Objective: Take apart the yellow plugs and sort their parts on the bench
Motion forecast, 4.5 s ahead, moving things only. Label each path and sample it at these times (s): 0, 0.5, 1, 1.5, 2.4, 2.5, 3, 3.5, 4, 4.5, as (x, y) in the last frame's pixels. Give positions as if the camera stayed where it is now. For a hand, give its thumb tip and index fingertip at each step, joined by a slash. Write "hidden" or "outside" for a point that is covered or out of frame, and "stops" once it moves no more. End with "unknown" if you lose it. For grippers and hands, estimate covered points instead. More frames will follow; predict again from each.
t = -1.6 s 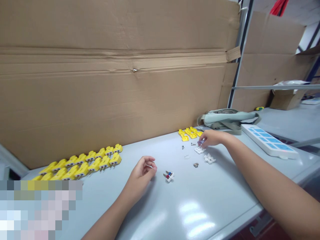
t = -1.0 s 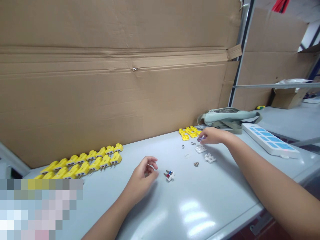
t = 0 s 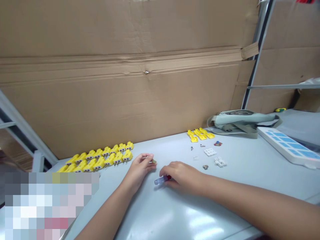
purple-handled screwdriver: (164, 179) hidden hidden hidden (172, 170) (174, 169) stops
white plug insert: (170, 173) (169, 168) (167, 163) (168, 168) (172, 168) (170, 168) (172, 171) stops
red-sleeved plug pin: hidden hidden hidden hidden (176, 158) (186, 145) (226, 140) (224, 141) (222, 142) (222, 142)
left hand: (155, 154)/(152, 157) (166, 157)/(169, 162) (174, 165)/(173, 162) (176, 170)/(173, 170) (177, 171)/(173, 171) (175, 170)/(172, 172) (177, 173)/(174, 174) (179, 176)/(175, 176) (176, 178)/(173, 175) (177, 175)/(174, 174)
right hand: (167, 184)/(161, 180) (163, 166)/(169, 168) (169, 163)/(173, 174) (171, 167)/(173, 177) (176, 160)/(183, 168) (188, 146)/(191, 152) (227, 141)/(228, 143) unknown

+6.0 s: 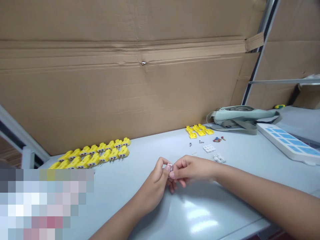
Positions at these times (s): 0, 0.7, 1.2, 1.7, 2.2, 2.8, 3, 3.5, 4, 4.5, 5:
white plug insert: (170, 167) hidden hidden (173, 184) (175, 185) (175, 186) (175, 182) (168, 172) (172, 179) (173, 178) (193, 168)
blue-sleeved plug pin: hidden hidden hidden (175, 179) (217, 135) (220, 138) (219, 138) (219, 138) hidden hidden hidden
left hand: (172, 164)/(172, 173) (165, 178)/(168, 183) (163, 181)/(170, 183) (170, 176)/(167, 185) (171, 176)/(172, 183) (173, 176)/(173, 185) (172, 174)/(172, 183) (170, 170)/(167, 176) (173, 170)/(168, 176) (174, 169)/(171, 175) (181, 174)/(175, 171)
right hand: (169, 178)/(181, 185) (169, 179)/(179, 187) (175, 181)/(183, 191) (181, 182)/(190, 190) (218, 138)/(218, 138) (222, 137)/(223, 138) (212, 136)/(212, 136) (174, 178)/(173, 182) (193, 163)/(189, 163) (213, 169)/(209, 168) (180, 192)/(169, 182)

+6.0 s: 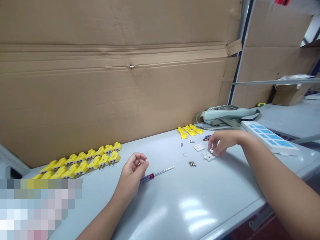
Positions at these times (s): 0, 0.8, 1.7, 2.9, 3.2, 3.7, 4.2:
purple-handled screwdriver: (154, 175) (154, 175) (154, 175) (158, 149) (160, 155) (157, 163) (161, 157)
yellow plug body with pins: (114, 157) (114, 157) (114, 157) (159, 178) (161, 181) stops
left hand: (149, 161)/(145, 161) (149, 161)/(146, 161) (145, 161)/(144, 160) (161, 187)/(161, 178) (161, 190)/(165, 179) (161, 191)/(165, 183) (160, 189)/(159, 184)
right hand: (217, 156)/(210, 152) (217, 156)/(208, 151) (213, 153)/(207, 149) (157, 150)/(157, 136) (159, 156)/(156, 144) (157, 163)/(153, 155) (159, 155)/(158, 148)

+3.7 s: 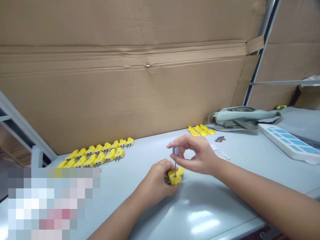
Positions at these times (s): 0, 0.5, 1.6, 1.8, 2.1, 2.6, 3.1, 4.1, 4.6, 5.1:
purple-handled screwdriver: (175, 157) (179, 152) (177, 159) (176, 156) (179, 155) (180, 154) (177, 159) (168, 153) (169, 155) (169, 149)
right hand: (175, 158)/(172, 149) (176, 150)/(176, 143) (176, 155)/(173, 153) (178, 145)/(173, 153) (176, 155)/(181, 148) (177, 160)/(175, 151) (176, 165)/(174, 157) (168, 161)/(168, 164) (170, 168)/(174, 164) (170, 159)/(169, 165)

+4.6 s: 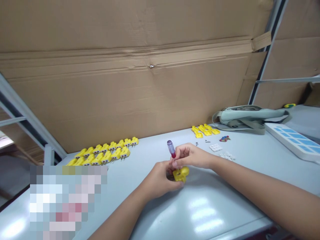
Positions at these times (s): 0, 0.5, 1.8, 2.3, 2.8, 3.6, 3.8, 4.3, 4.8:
purple-handled screwdriver: (173, 153) (174, 148) (174, 152) (178, 152) (178, 149) (172, 151) (174, 151) (175, 142) (175, 169)
left hand: (182, 183)/(183, 175) (184, 185)/(184, 171) (182, 171)/(180, 175) (184, 186)/(179, 174) (184, 184)/(178, 174) (183, 183)/(185, 171) (183, 184)/(184, 170) (185, 187)/(180, 174) (182, 179)/(176, 173)
right hand: (175, 166)/(178, 162) (175, 157)/(173, 163) (177, 165)/(171, 155) (175, 147)/(172, 143) (178, 143)/(178, 144) (173, 165)/(176, 160) (175, 163)/(178, 162) (178, 153)/(175, 156) (182, 179)/(181, 174)

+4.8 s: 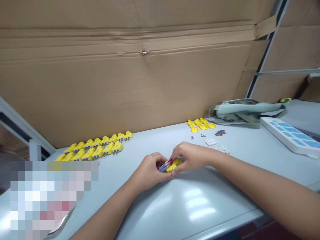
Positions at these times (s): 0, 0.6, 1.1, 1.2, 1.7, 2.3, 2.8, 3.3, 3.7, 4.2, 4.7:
purple-handled screwdriver: (169, 164) (168, 153) (169, 150) (170, 149) (168, 161) (166, 161) (164, 159) (178, 141) (202, 132) (183, 139) (179, 131)
yellow plug cover: hidden (171, 156) (165, 145) (165, 144) (164, 153) (163, 150) (160, 146) (163, 146) (158, 144) (162, 146) (178, 128)
left hand: (175, 174)/(169, 168) (172, 174)/(166, 168) (168, 161)/(168, 147) (166, 159)/(168, 148) (165, 152)/(166, 155) (163, 150)/(166, 154) (164, 151)/(163, 152) (164, 151)/(162, 151) (159, 148)/(155, 148) (162, 153)/(162, 156) (156, 152)/(161, 152)
right hand: (175, 175)/(174, 169) (173, 166)/(167, 159) (169, 153)/(164, 142) (169, 153)/(164, 142) (170, 158)/(159, 147) (170, 157)/(159, 148) (170, 154)/(158, 147) (179, 136)/(176, 137) (208, 133)/(207, 135) (179, 142)/(174, 137) (183, 131)/(182, 132)

